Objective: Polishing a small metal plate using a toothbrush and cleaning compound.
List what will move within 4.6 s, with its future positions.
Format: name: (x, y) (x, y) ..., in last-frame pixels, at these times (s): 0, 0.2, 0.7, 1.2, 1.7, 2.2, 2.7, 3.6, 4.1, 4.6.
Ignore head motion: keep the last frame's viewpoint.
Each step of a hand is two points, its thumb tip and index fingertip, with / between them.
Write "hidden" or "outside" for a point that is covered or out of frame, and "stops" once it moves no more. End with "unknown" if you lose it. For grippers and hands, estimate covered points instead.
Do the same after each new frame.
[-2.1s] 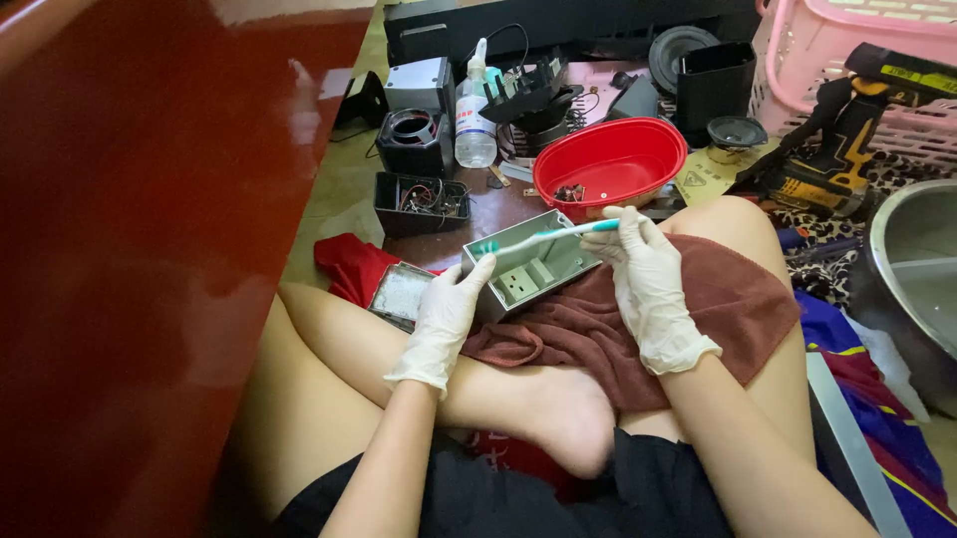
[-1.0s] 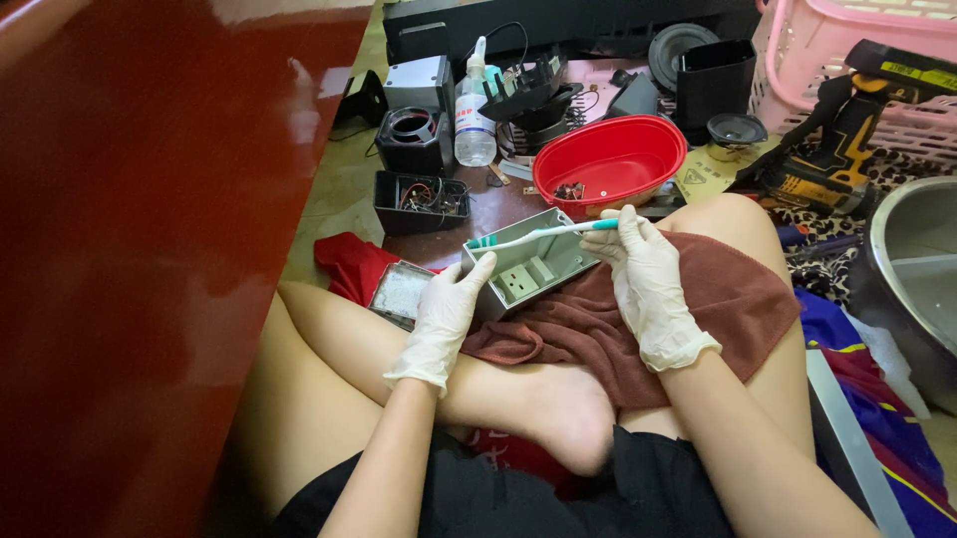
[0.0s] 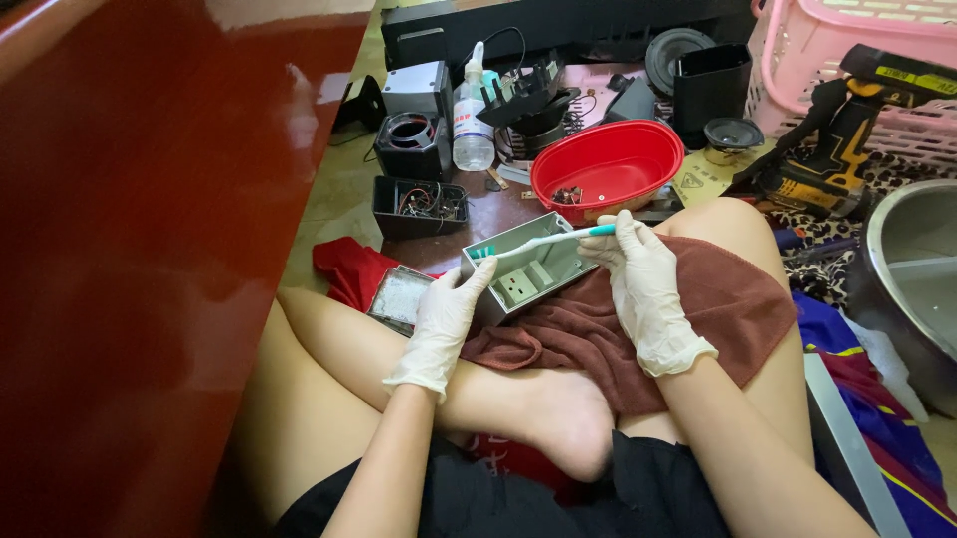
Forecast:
right hand: (632, 213)/(603, 218) (633, 212)/(606, 217) (627, 211)/(601, 218) (630, 212)/(607, 220) (632, 212)/(610, 221) (570, 224)/(558, 223) (586, 221)/(569, 225) (626, 209)/(599, 210) (616, 212)/(593, 214) (614, 210)/(594, 212)

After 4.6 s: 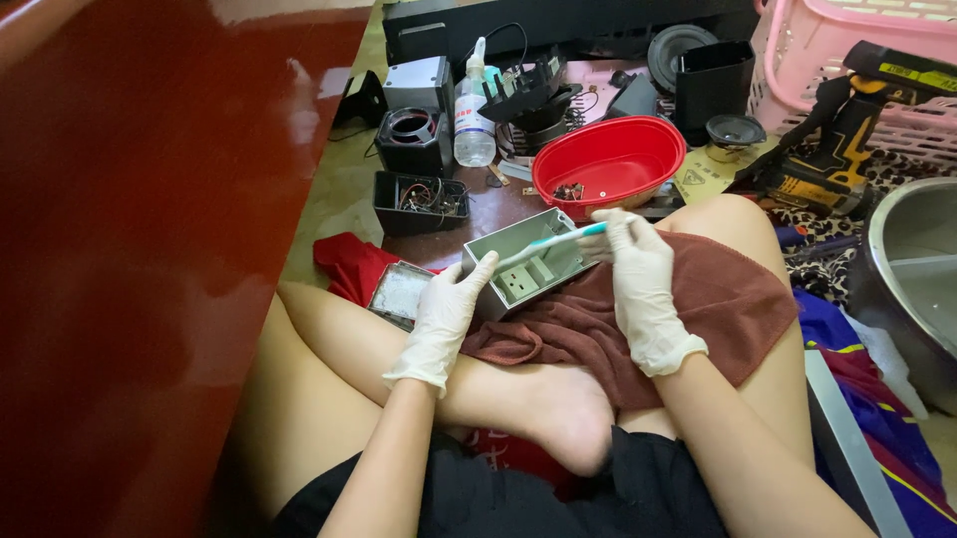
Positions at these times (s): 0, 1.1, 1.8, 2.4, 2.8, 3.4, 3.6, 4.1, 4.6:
white and teal toothbrush: (559, 239) (592, 225) (603, 222) (582, 226) (563, 235) (571, 233) stops
right hand: (615, 206)/(595, 209) (665, 200)/(642, 204) (671, 200)/(653, 199) (605, 209)/(608, 201) (562, 228)/(569, 218) (578, 223)/(584, 213) (587, 220)/(594, 210) stops

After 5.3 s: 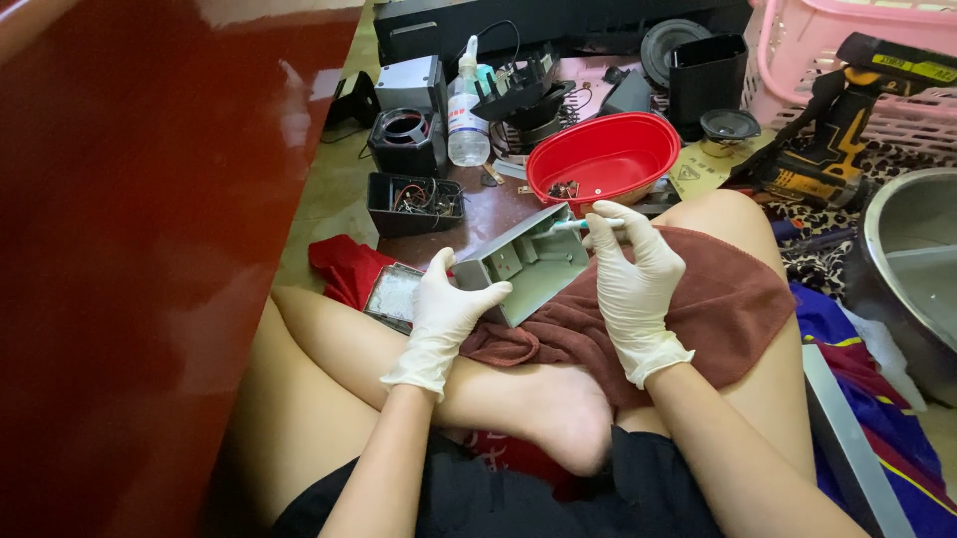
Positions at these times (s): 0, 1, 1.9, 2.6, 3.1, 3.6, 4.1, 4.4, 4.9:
white and teal toothbrush: (580, 224) (591, 222) (596, 221) (597, 223) (584, 225) (580, 226) (574, 244) stops
right hand: (585, 214)/(594, 203) (587, 212)/(594, 206) (593, 211)/(601, 202) (591, 214)/(599, 204) (578, 218)/(588, 206) (573, 226)/(584, 206) (574, 229)/(581, 225) (571, 231)/(579, 223) (574, 242)/(582, 237)

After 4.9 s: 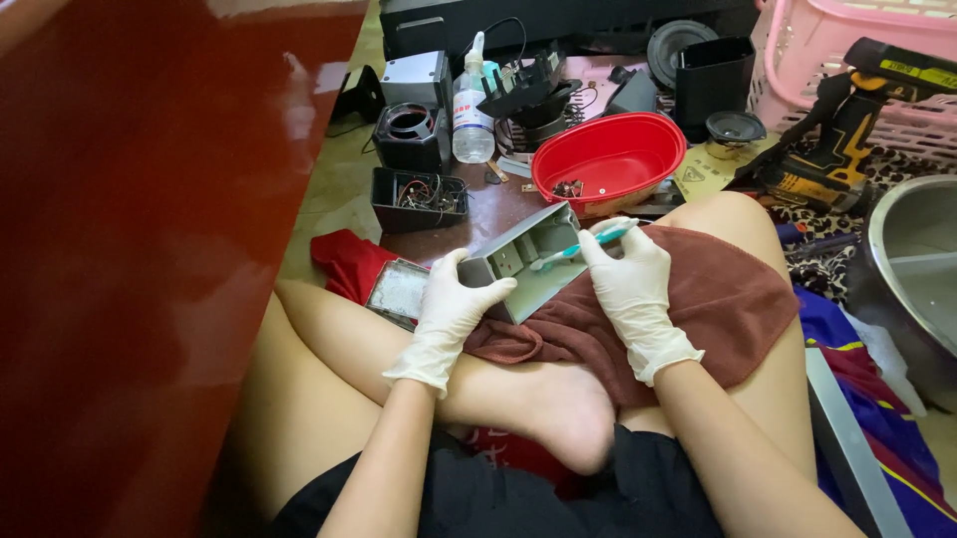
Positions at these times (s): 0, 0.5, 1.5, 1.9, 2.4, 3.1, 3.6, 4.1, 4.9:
white and teal toothbrush: (583, 247) (584, 250) (574, 259) (579, 253) (587, 254) (591, 254) (603, 242) (568, 259) (569, 249)
right hand: (579, 241)/(588, 236) (582, 235)/(589, 242) (568, 241)/(573, 245) (574, 238)/(580, 243) (589, 236)/(586, 244) (595, 237)/(594, 244) (604, 229)/(604, 233) (564, 259)/(564, 254) (567, 233)/(575, 242)

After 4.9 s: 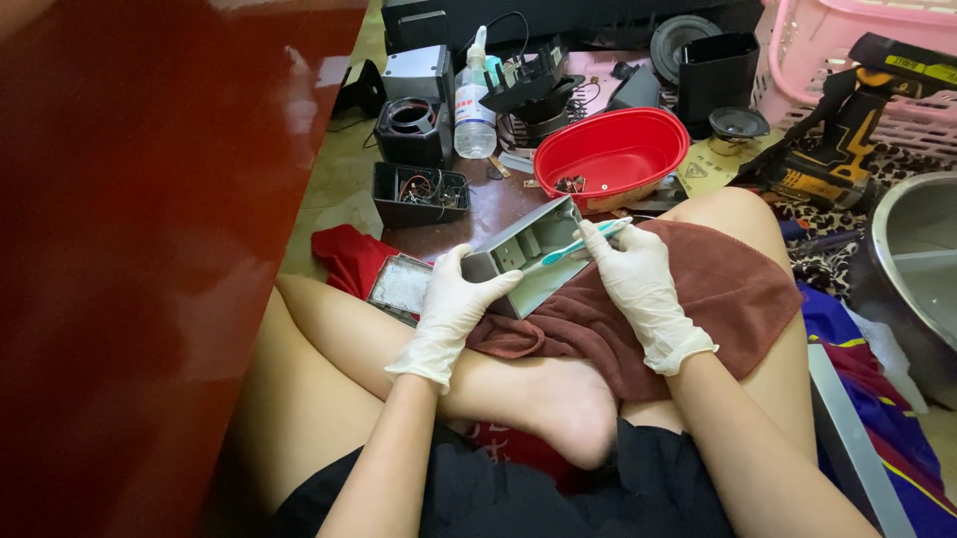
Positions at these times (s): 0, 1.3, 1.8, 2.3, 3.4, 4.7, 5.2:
white and teal toothbrush: (576, 247) (583, 244) (588, 240) (589, 238) (620, 237) (606, 247) (593, 252)
right hand: (574, 230)/(581, 239) (585, 225)/(589, 231) (593, 223)/(598, 226) (596, 218)/(606, 230) (646, 203)/(651, 209) (611, 206)/(596, 244) (582, 227)/(582, 257)

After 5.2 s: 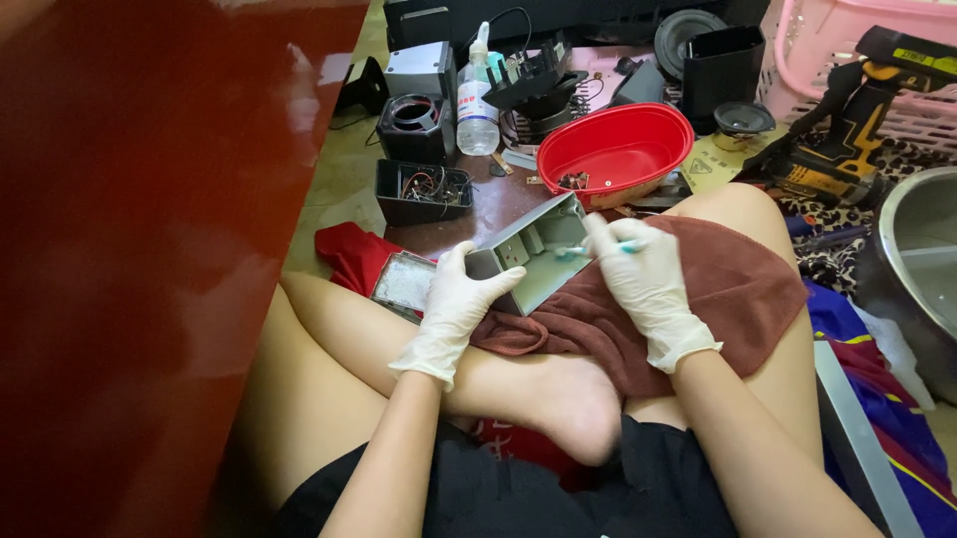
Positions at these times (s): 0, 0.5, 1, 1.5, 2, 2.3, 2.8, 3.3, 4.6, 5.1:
white and teal toothbrush: (598, 248) (599, 251) (590, 253) (586, 254) (586, 251) (585, 248) (587, 247) (586, 254) (573, 265) (571, 264)
right hand: (587, 223)/(586, 253) (585, 224)/(586, 252) (568, 234)/(576, 256) (563, 238)/(571, 257) (560, 247)/(571, 252) (568, 251)/(576, 245) (565, 247)/(575, 242) (570, 239)/(582, 248) (536, 265)/(544, 265) (537, 264)/(542, 265)

